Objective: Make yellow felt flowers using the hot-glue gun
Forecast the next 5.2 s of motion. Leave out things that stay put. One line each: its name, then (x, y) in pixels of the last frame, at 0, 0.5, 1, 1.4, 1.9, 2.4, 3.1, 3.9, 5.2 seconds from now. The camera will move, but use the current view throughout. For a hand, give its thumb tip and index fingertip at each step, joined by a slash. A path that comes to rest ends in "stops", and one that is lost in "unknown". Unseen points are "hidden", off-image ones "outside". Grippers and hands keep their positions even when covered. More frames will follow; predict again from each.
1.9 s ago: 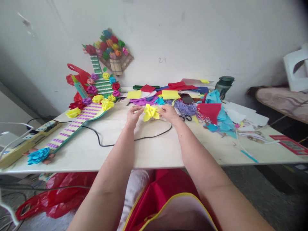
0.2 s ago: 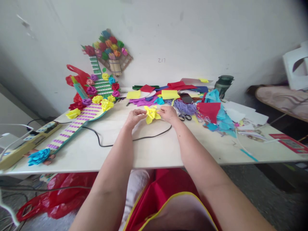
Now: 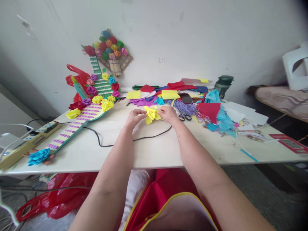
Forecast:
yellow felt flower: (152, 114) (152, 114) (150, 111) (148, 113) (147, 114) (147, 116) (149, 120) (150, 118) (149, 123)
thin wooden stick: (159, 110) (158, 110) (159, 109) (158, 110) (155, 110) (155, 111) (153, 113) (151, 111) (153, 114)
left hand: (147, 115)/(146, 113) (148, 115)/(146, 113) (142, 108)/(141, 107) (144, 110)/(143, 112) (141, 110)/(141, 113) (142, 112)/(142, 115) (144, 113)/(144, 116) (145, 115)/(147, 109) (147, 115)/(147, 118)
right hand: (158, 112)/(160, 115) (158, 113)/(158, 114) (157, 110)/(158, 113) (155, 112)/(156, 114) (155, 112)/(154, 114) (155, 114)/(154, 111) (153, 116)/(148, 113) stops

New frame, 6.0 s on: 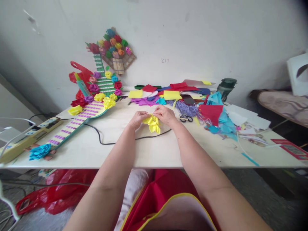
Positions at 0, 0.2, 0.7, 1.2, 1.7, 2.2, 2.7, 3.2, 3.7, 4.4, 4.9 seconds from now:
thin wooden stick: (155, 114) (155, 114) (156, 114) (157, 114) (157, 114) (157, 114) (157, 114) (157, 115) (157, 115) (165, 115) (168, 115)

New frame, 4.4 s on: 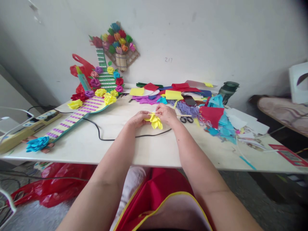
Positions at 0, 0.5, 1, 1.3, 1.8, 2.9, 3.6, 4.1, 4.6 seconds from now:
yellow felt flower: (155, 121) (154, 120) (155, 121) (157, 121) (155, 121) (155, 117) (154, 116) stops
thin wooden stick: (166, 115) (170, 114) (168, 114) (168, 114) (172, 113) stops
left hand: (152, 118)/(152, 116) (152, 115)/(152, 115) (156, 115)/(152, 116) (156, 115)/(153, 116) (152, 114)/(153, 115) (153, 114)/(152, 113) (151, 113)/(150, 112) (149, 110)/(150, 110) (150, 110)/(150, 111)
right hand: (156, 114)/(154, 116) (156, 114)/(154, 116) (157, 114)/(155, 116) (157, 114)/(155, 116) (157, 115)/(154, 114) (157, 111)/(155, 113) (156, 111)/(153, 111) stops

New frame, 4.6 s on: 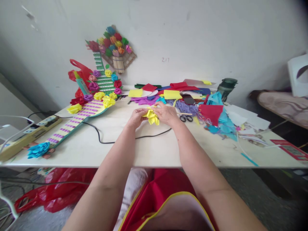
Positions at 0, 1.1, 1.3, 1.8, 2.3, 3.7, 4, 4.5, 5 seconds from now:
yellow felt flower: (152, 116) (150, 115) (150, 114) (148, 112) stops
white hot-glue gun: hidden (163, 117) (163, 117) (159, 115) (167, 101) hidden (160, 107) stops
thin wooden stick: (169, 112) (187, 116) (187, 120) (190, 128) stops
left hand: (149, 110)/(149, 112) (147, 109)/(147, 110) (147, 109)/(146, 110) (144, 106)/(143, 108) stops
right hand: (155, 111)/(150, 110) (170, 109)/(167, 110) (170, 110)/(168, 110) (158, 118)/(160, 113) (162, 105)/(164, 107) unknown

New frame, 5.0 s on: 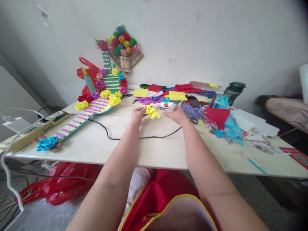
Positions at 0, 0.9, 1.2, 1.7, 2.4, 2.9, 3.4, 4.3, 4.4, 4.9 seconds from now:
yellow felt flower: (152, 112) (150, 108) (154, 110) (155, 112) (158, 114) (159, 114) (158, 112) (153, 111) stops
white hot-glue gun: (167, 107) (164, 112) (163, 115) (168, 117) stops
thin wooden stick: (199, 132) (199, 132) (199, 132) (199, 132) (199, 132) (199, 132) (199, 132) (176, 108) (174, 106) (176, 109)
left hand: (149, 107)/(148, 109) (146, 104)/(145, 105) (150, 106)/(149, 106) (153, 107)/(151, 108) (157, 109)/(155, 109) (158, 109)/(156, 109) (155, 108)/(153, 108) (150, 106)/(149, 107) stops
right hand: (162, 113)/(164, 110) (165, 117)/(164, 110) (162, 118)/(161, 113) (165, 110)/(163, 109) (160, 110)/(159, 111) (160, 110)/(159, 112) (171, 108)/(168, 107) unknown

